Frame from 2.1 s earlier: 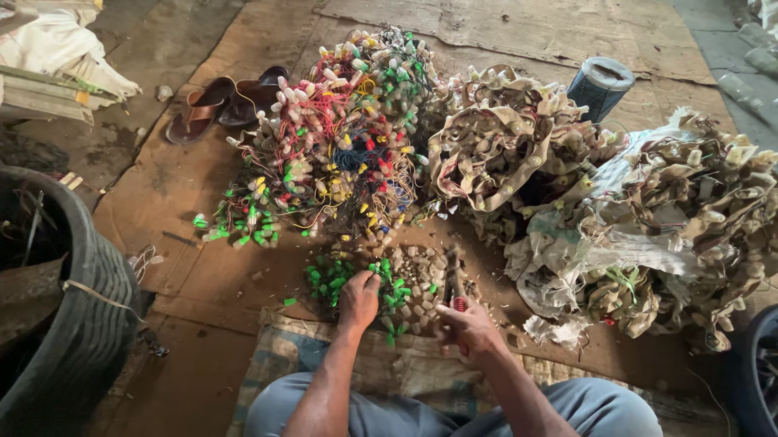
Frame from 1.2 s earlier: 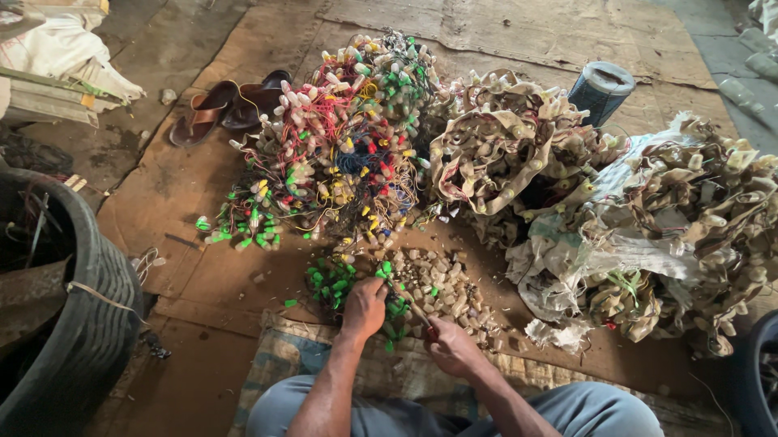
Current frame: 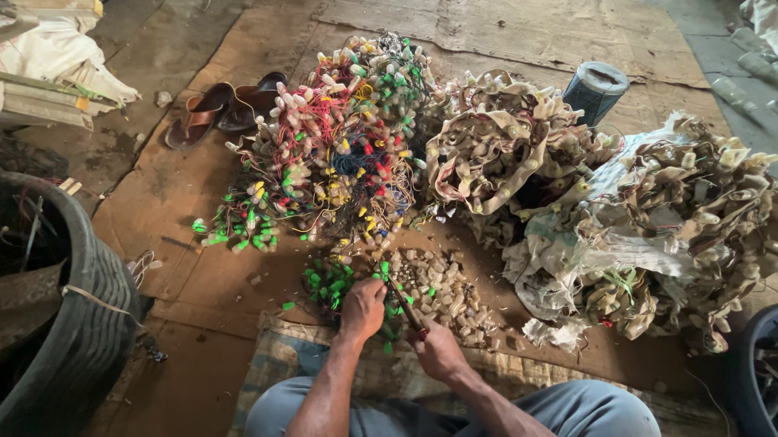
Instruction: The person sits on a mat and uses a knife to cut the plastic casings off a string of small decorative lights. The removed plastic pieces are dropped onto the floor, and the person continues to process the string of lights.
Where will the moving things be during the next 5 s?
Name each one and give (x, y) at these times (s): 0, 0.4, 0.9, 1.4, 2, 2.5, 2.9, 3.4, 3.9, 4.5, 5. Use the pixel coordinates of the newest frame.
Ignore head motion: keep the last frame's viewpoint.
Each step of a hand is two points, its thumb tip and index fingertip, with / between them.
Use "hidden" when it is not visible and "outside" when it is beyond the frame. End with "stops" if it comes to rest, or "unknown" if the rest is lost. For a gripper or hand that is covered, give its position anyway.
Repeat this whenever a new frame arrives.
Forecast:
red-handled cutting snips: (411, 316) (437, 320) (440, 332) (440, 341) (440, 341) (440, 341) (440, 341) (440, 341) (440, 341) (436, 335) (418, 329)
left hand: (384, 289)/(380, 292) (374, 279)/(371, 278) (334, 264)/(343, 263) (341, 265)/(348, 265) (405, 312)/(406, 305) (396, 304)/(399, 299) (399, 305)/(399, 303) (395, 306)/(401, 295) (398, 307)/(400, 290) (389, 290)/(389, 287) (376, 282)/(375, 279)
right hand: (408, 334)/(407, 326) (428, 326)/(431, 326) (433, 321)/(446, 303) (375, 334)/(379, 327) (417, 293)/(410, 315) (419, 313)/(415, 294) (415, 299)/(412, 307) (411, 306)/(409, 300) (418, 298)/(411, 294) (440, 349)/(446, 349) (421, 347)/(410, 344)

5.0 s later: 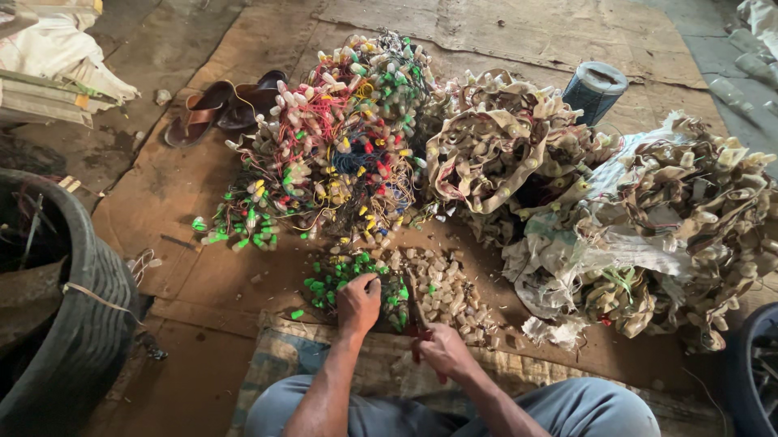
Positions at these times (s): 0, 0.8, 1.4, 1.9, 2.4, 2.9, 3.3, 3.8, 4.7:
red-handled cutting snips: (419, 323) (410, 322) (409, 318) (439, 310) (445, 331) stops
left hand: (376, 279)/(375, 275) (385, 285)/(383, 282) (382, 284)/(382, 280) (375, 278)/(376, 274) (379, 280)/(378, 276) (333, 261)/(338, 260) (328, 259)/(332, 257) (412, 310)/(412, 283) (408, 301)/(409, 291)
right hand: (420, 343)/(410, 340) (404, 344)/(408, 346) (396, 335)/(403, 346) (432, 321)/(433, 323) (411, 320)/(414, 303) (390, 326)/(399, 306) (423, 289)/(419, 295) (419, 299)/(418, 296) (419, 289)/(415, 302)

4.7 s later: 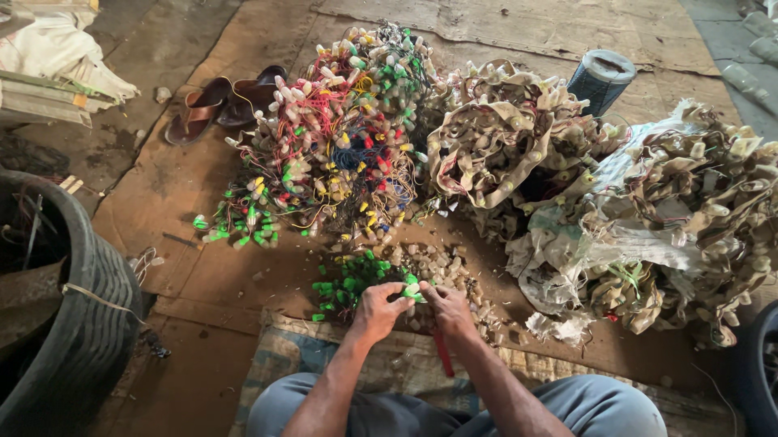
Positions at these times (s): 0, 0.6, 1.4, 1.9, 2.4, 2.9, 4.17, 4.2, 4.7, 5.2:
red-handled cutting snips: (440, 340) (440, 340) (440, 340) (440, 340) (440, 340) (440, 340) (440, 340) (440, 340) (434, 330) (430, 321)
left hand: (411, 299)/(412, 290) (405, 290)/(404, 283) (406, 290)/(404, 283) (410, 300)/(408, 291) (407, 295)/(404, 291) (407, 294)/(404, 290) (406, 292)/(404, 283) (405, 291)/(403, 282) (398, 286)/(396, 280) (391, 280)/(388, 273)
right hand: (422, 287)/(418, 300) (420, 299)/(421, 284) (432, 299)/(426, 289) (427, 283)/(420, 281) (421, 288)/(419, 299) (423, 286)/(421, 297) (433, 283)/(428, 281) (436, 283)/(432, 281) (437, 338)/(434, 340) (435, 340)/(439, 344)

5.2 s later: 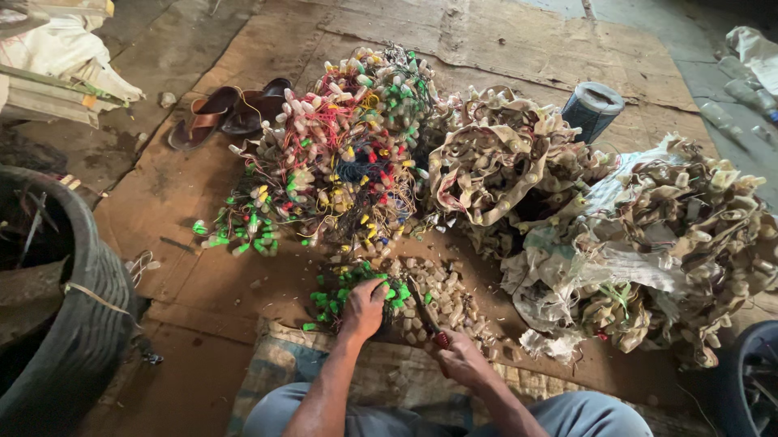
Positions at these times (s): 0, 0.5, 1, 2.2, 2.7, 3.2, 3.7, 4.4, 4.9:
red-handled cutting snips: (430, 324) (424, 328) (422, 324) (415, 350) (415, 350) (415, 350) (415, 350) (433, 311) (414, 326)
left hand: (385, 288)/(382, 281) (389, 292)/(386, 285) (388, 291)/(385, 285) (405, 305)/(405, 297) (409, 314)/(408, 305) (409, 316)/(406, 306) (401, 302)/(398, 296) (383, 288)/(381, 285) (376, 283)/(373, 280)
right hand: (427, 347)/(431, 352) (422, 350)/(431, 352) (423, 341)/(430, 339) (417, 316)/(412, 309) (423, 311)/(419, 309) (440, 296)/(433, 300) (434, 321)/(434, 324) (435, 326)/(427, 325) (427, 362)/(422, 352)

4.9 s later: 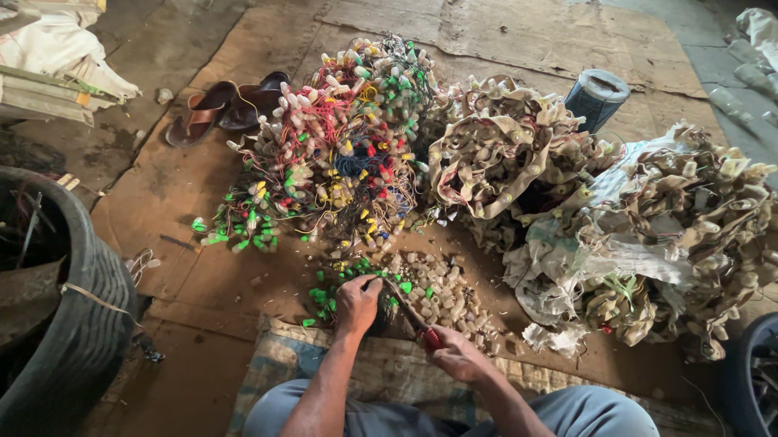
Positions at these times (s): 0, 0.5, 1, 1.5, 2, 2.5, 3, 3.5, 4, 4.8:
red-handled cutting snips: (418, 323) (418, 321) (414, 316) (437, 309) (444, 343) (463, 353) stops
small bundle of green string lights: (357, 295) (357, 295) (357, 293) (367, 294) (360, 285) (347, 264) (386, 296) (390, 305) (385, 297) (373, 294)
left hand: (379, 280)/(376, 276) (383, 287)/(382, 281) (384, 282)/(382, 276) (340, 262)/(347, 256) (362, 311)/(357, 304) (309, 280)/(318, 264) (354, 300)/(362, 292) (365, 288)/(370, 293) (398, 307)/(397, 286) (393, 302)/(394, 293)
right hand: (432, 359)/(426, 349) (428, 351)/(418, 339) (406, 330)/(416, 347) (430, 322)/(432, 329) (435, 334)/(444, 336) (454, 291)/(458, 277) (410, 313)/(416, 284) (417, 298)/(418, 287) (419, 302)/(410, 289) (410, 293)/(408, 289)

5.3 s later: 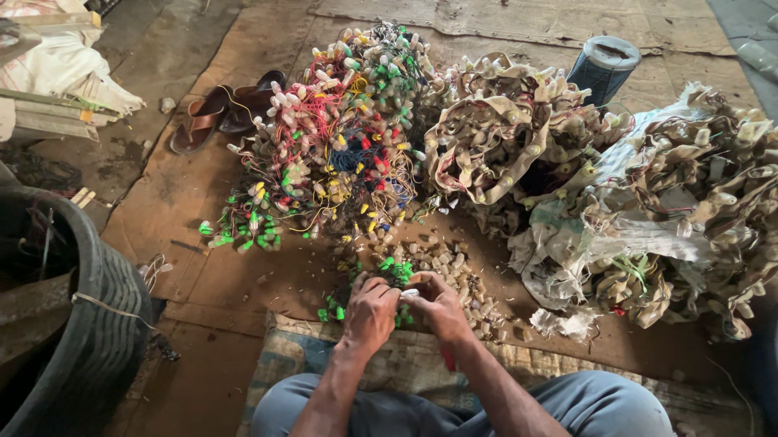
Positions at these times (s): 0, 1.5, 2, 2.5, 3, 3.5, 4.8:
red-handled cutting snips: (446, 352) (446, 352) (441, 339) (439, 329) (430, 325) (408, 333) (443, 321)
left hand: (394, 303)/(396, 299) (402, 300)/(401, 294) (397, 294)/(396, 286) (396, 295)/(396, 288) (387, 285)/(386, 281) (387, 289)/(386, 287) (372, 279)/(372, 273)
right hand: (410, 296)/(411, 287) (422, 288)/(417, 292) (451, 338)/(455, 347) (439, 332)/(441, 339) (447, 361)/(438, 345) (431, 370)/(423, 355) (436, 318)/(439, 343)

